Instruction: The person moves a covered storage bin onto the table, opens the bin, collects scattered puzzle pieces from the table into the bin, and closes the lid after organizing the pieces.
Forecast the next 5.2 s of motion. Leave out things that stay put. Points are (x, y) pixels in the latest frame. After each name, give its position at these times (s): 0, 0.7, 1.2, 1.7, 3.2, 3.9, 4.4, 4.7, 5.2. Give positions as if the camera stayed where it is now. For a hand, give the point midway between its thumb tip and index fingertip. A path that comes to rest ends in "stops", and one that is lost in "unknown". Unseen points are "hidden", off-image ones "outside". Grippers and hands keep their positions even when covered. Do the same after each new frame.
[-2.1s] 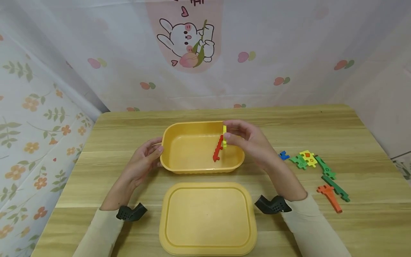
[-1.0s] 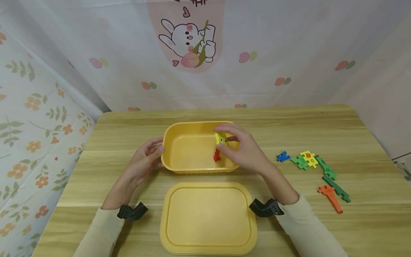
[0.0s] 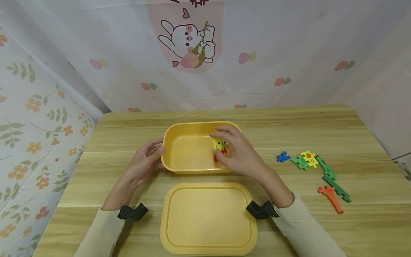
yellow animal-face puzzle piece: (220, 145) (205, 157) stops
right hand: (214, 144) (216, 142) (225, 136) (245, 137) (271, 152) (277, 158) (278, 158) (278, 155) (277, 149)

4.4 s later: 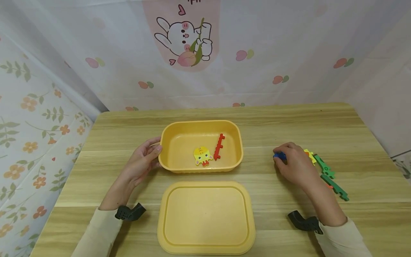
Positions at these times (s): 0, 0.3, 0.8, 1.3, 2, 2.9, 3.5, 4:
small blue puzzle piece: (280, 156) (279, 153) (275, 148) (268, 141) (261, 135) (256, 130) (247, 132) (240, 133)
right hand: (277, 156) (276, 154) (275, 147) (268, 140) (260, 135) (256, 129) (249, 126) (242, 128)

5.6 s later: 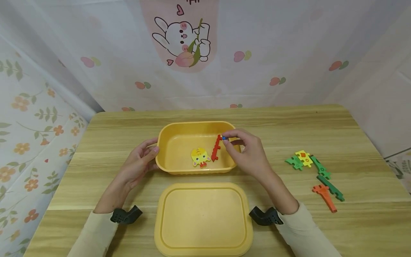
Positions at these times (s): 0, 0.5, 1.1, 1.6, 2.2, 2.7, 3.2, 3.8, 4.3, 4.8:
small blue puzzle piece: (224, 138) (225, 139) (224, 157) stops
right hand: (225, 140) (224, 141) (226, 141) (232, 142) (244, 144) (257, 148) (265, 153) (276, 156) (287, 160) (292, 161)

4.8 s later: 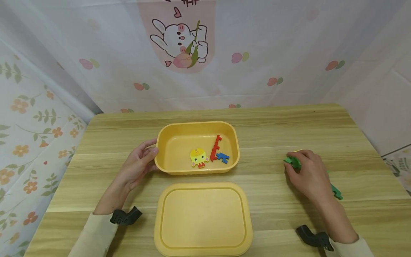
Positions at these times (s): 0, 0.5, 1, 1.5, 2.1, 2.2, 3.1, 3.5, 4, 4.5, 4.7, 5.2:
small green puzzle piece: (293, 162) (292, 164) (291, 163) (289, 160) (289, 157) (288, 157) (278, 151) (274, 146) (267, 139) (262, 135) (260, 134) (251, 131)
right hand: (290, 160) (290, 161) (287, 162) (287, 159) (287, 157) (286, 156) (279, 151) (275, 147) (267, 139) (263, 136) (260, 135) (251, 131)

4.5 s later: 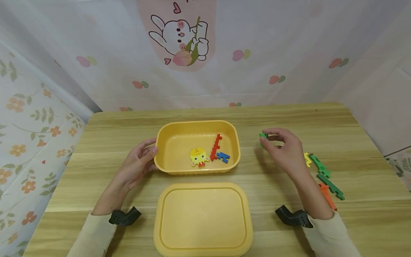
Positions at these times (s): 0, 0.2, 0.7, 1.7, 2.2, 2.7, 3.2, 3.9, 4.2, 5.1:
small green puzzle piece: (263, 135) (261, 134) (252, 130) (236, 133) (229, 137) (228, 140) (226, 142) (226, 150) stops
right hand: (264, 135) (262, 134) (252, 131) (238, 133) (229, 138) (226, 141) (224, 141) (238, 135) (239, 135) (255, 140)

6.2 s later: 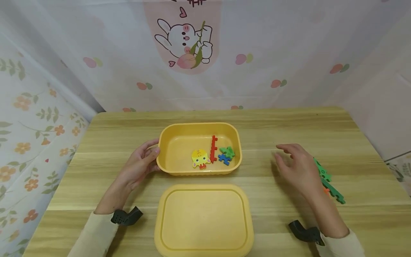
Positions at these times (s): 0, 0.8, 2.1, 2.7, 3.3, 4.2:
yellow puzzle piece with red spot: (304, 160) (303, 159) (302, 155) (295, 150) (286, 148) (269, 141)
right hand: (279, 152) (297, 155) (300, 153) (294, 149) (287, 145) (270, 135)

